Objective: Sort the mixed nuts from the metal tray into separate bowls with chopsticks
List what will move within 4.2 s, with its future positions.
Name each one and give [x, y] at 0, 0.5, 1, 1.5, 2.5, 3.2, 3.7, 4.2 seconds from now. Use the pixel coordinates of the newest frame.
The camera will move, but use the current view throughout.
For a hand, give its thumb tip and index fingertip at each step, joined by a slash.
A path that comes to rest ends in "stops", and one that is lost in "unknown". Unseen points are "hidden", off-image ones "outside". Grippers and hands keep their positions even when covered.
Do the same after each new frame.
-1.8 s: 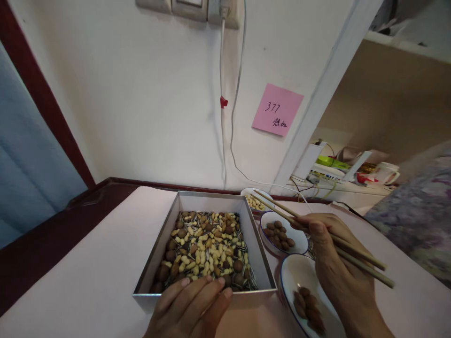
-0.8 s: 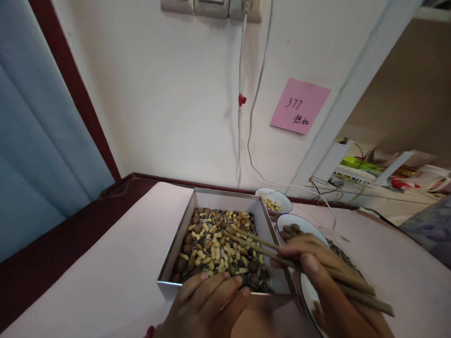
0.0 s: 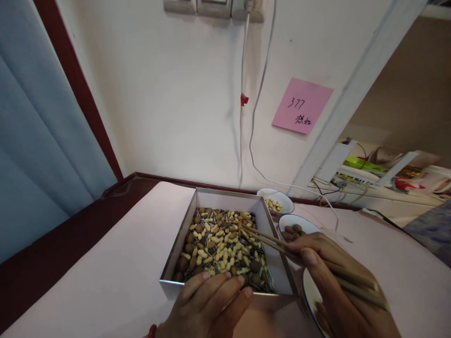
pair of wooden chopsticks: [310, 261] [295, 260] [318, 261] [293, 261] [297, 256] [350, 233] [321, 264] [299, 268]
pale peanut: hidden hidden hidden hidden [250, 236] [287, 191] hidden hidden
right hand: [303, 255]/[288, 250] [289, 249]/[286, 268] [310, 247]/[305, 268] [286, 250]/[286, 273] [292, 245]/[295, 272] [353, 226]/[335, 224] [316, 250]/[301, 261] [295, 257]/[288, 277]

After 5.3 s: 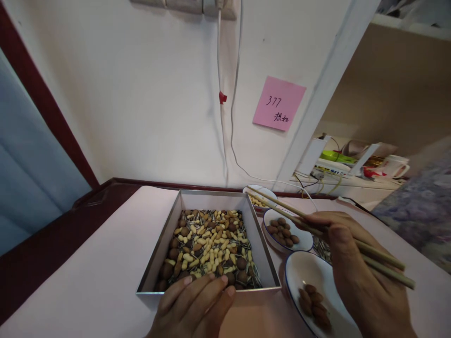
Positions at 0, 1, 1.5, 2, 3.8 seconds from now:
pair of wooden chopsticks: [328, 233] [301, 251] [336, 246] [358, 243] [321, 261]
right hand: [327, 224]/[306, 220] [293, 237]/[281, 252] unknown

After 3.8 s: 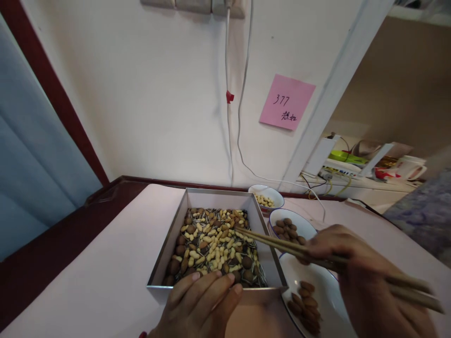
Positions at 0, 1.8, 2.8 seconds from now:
pair of wooden chopsticks: [331, 262] [305, 255] [281, 248]
right hand: [337, 256]/[303, 254] [304, 249]/[289, 251] [280, 240]/[272, 252]

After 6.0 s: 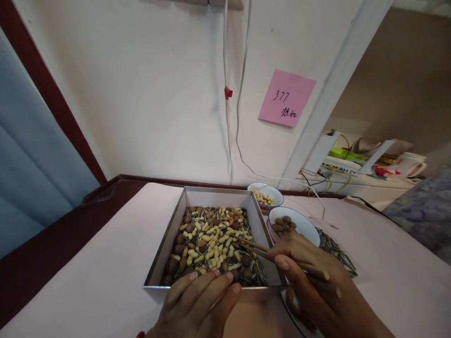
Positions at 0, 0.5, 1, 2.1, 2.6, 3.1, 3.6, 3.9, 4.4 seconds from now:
pair of wooden chopsticks: [288, 262] [315, 258] [329, 230] [276, 262] [281, 264] [313, 249] [326, 226] [296, 256] [280, 256]
pale peanut: hidden [235, 232] [257, 191] hidden hidden hidden hidden hidden hidden
right hand: [282, 255]/[274, 268] [318, 250]/[302, 260] [331, 225]/[314, 222] [273, 256]/[267, 273] [278, 255]/[271, 270] [324, 240]/[305, 248] [335, 219]/[315, 217] [296, 246]/[282, 253] [279, 249]/[273, 268]

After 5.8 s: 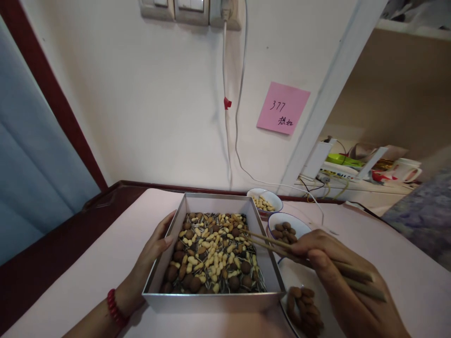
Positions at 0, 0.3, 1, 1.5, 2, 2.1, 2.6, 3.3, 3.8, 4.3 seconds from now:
pair of wooden chopsticks: [310, 259] [292, 265] [301, 264] [329, 234] [301, 258] [299, 262] [289, 264] [293, 263] [280, 263] [324, 264]
right hand: [311, 252]/[298, 257] [290, 255]/[282, 274] [299, 257]/[285, 266] [340, 227]/[320, 224] [301, 252]/[287, 256] [299, 256]/[287, 264] [287, 256]/[283, 275] [289, 254]/[282, 268] [276, 258]/[272, 272] [324, 255]/[309, 268]

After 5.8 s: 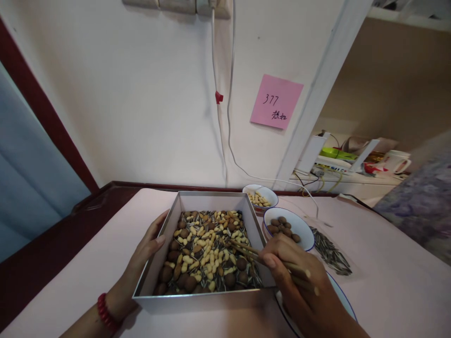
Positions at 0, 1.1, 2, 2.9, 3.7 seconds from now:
pair of wooden chopsticks: [273, 261] hidden [275, 256] [271, 256] [365, 244]

